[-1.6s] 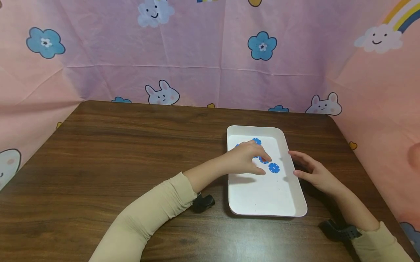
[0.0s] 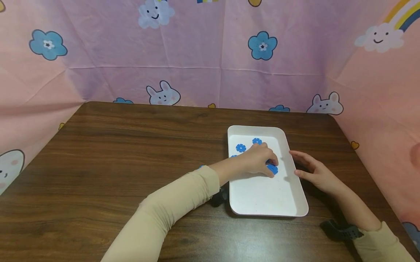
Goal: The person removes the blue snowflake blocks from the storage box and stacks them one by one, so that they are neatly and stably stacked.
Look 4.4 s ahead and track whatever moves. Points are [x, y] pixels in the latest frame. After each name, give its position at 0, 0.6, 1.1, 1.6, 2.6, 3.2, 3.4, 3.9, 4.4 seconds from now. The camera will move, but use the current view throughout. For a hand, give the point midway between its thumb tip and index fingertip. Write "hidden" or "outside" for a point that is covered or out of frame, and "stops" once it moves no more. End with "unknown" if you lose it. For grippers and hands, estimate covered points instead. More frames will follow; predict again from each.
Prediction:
blue snowflake block: [272, 169] [274, 161] [259, 164] [236, 163] [210, 166] [205, 169] stops
left hand: [270, 172] [270, 163] [255, 167] [232, 165] [205, 168] [202, 172] stops

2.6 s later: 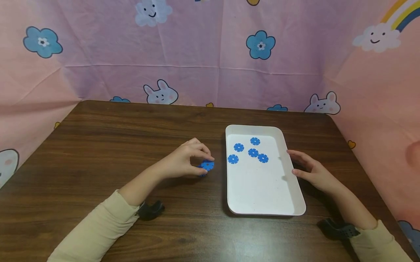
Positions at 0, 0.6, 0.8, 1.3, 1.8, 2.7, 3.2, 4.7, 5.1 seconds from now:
left hand: [203, 168] [200, 171] [199, 171] [199, 172] [199, 173] [212, 159] [238, 156] [259, 161] [258, 162]

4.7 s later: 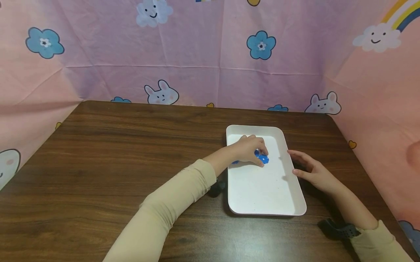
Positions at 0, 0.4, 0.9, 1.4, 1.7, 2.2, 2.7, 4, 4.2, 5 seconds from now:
blue snowflake block: [263, 159] [263, 160] [264, 157] [261, 154] [253, 154] [236, 156] [223, 159] [203, 169] stops
left hand: [260, 161] [258, 162] [261, 160] [257, 156] [249, 156] [232, 158] [219, 161] [198, 171] stops

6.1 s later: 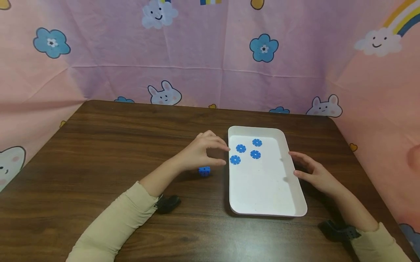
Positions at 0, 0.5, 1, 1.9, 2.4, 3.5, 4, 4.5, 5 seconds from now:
blue snowflake block: [255, 154] [255, 154] [255, 154] [256, 155] [256, 156] [260, 152] [258, 151] [246, 154] [231, 160]
left hand: [221, 158] [242, 153] [251, 153] [252, 155] [251, 157] [255, 154] [253, 151] [242, 155] [226, 161]

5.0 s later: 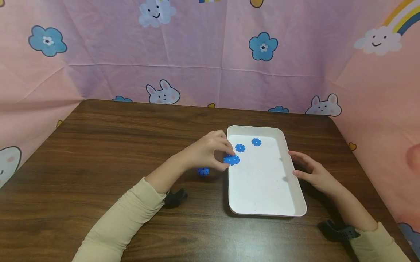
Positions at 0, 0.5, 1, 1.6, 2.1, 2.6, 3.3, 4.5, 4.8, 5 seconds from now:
blue snowflake block: [230, 159] [215, 163] [206, 166] [204, 168] stops
left hand: [225, 161] [210, 164] [201, 168] [199, 170] [199, 171] [199, 170] [219, 154] [252, 142] stops

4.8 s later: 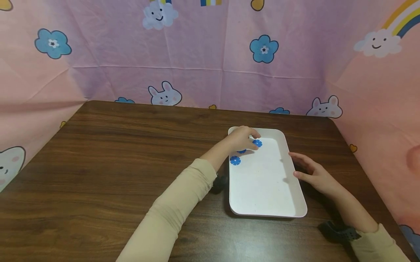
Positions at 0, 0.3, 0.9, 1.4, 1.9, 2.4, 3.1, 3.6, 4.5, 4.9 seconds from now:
blue snowflake block: [257, 143] [257, 143] [258, 145] [256, 147] [258, 145] [262, 142] [258, 144] [245, 151] [220, 155] [210, 160]
left hand: [253, 142] [252, 142] [254, 146] [253, 148] [255, 147] [259, 144] [254, 146] [242, 153] [217, 157] [207, 163]

